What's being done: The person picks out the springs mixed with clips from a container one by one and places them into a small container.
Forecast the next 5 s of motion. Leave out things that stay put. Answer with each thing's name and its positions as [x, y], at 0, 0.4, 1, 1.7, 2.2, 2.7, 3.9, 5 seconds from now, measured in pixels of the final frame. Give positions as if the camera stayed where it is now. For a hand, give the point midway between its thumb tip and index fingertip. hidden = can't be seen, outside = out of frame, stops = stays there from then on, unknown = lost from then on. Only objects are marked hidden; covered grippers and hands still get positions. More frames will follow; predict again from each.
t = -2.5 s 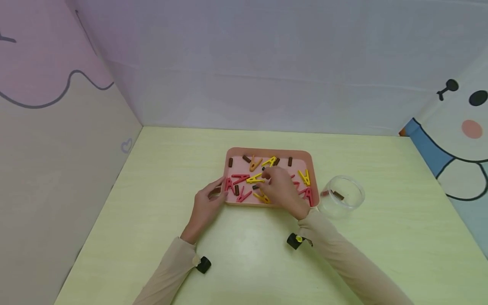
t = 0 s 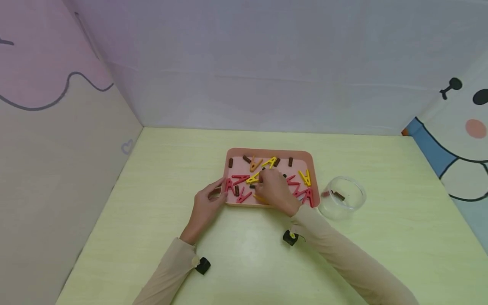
dark green spring: [252, 186] hidden hidden [260, 181] [263, 180] [265, 182] [275, 181] [293, 180]
right hand: [257, 187] [251, 186] [250, 186] [255, 184] [259, 183] [262, 185] [273, 184] [291, 182]

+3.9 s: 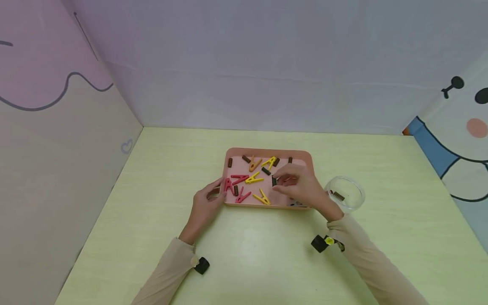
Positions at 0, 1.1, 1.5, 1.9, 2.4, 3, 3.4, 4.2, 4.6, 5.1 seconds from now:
dark green spring: [274, 181] [291, 180] [302, 179] [312, 180] [323, 181] [333, 184] [337, 186] [336, 188] [335, 190] [321, 207]
right hand: [272, 184] [290, 182] [301, 181] [312, 181] [324, 183] [333, 185] [337, 188] [335, 190] stops

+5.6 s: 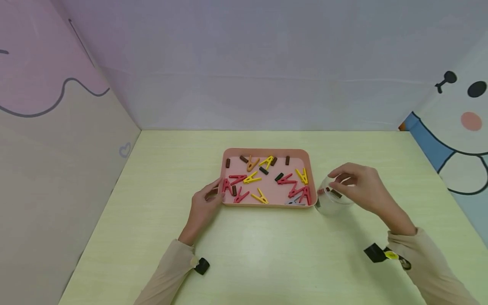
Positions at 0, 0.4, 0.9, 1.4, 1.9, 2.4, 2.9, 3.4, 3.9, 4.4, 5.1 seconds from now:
right hand: [328, 182] [318, 177] [303, 174] [291, 171] [283, 171] [277, 175] [273, 176] [273, 179] [275, 177] [276, 177] [281, 179]

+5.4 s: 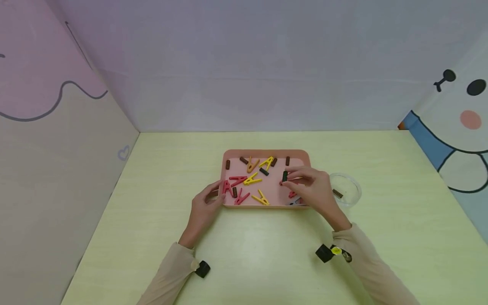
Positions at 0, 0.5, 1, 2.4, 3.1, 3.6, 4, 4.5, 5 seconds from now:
dark green spring: [285, 176] [287, 177] [294, 177] [320, 179] [333, 180] [342, 182] [341, 186] [334, 213] [334, 213]
right hand: [284, 182] [287, 183] [294, 183] [320, 184] [335, 186] [343, 189] [343, 191] [343, 189] [333, 184]

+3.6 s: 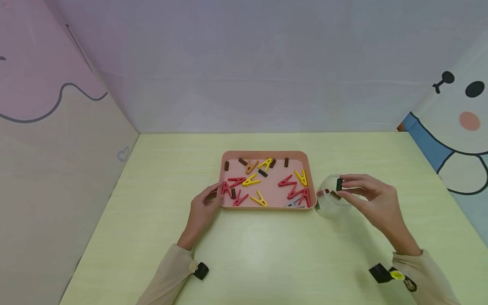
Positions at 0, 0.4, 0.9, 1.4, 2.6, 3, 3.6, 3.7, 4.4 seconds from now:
dark green spring: [339, 184] [339, 187] [330, 215] stops
right hand: [340, 191] [340, 193] [341, 190] [330, 185] [283, 184] [274, 182] [262, 182] [261, 182] [248, 184]

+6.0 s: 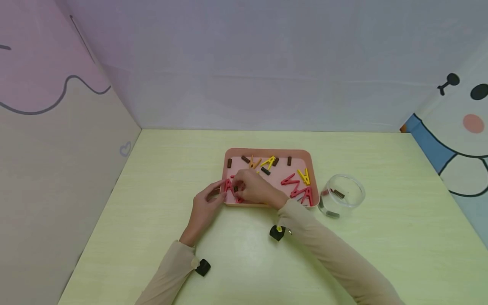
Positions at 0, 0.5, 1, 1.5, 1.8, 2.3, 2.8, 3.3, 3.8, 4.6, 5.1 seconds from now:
brown spring: [236, 190] [235, 190] hidden hidden hidden [242, 180] [247, 179] [251, 180] [260, 178] [272, 180] [279, 180]
right hand: [232, 191] [233, 193] [232, 192] [233, 193] [233, 191] [240, 185] [246, 184] [251, 185] [259, 182] [272, 184] [280, 185]

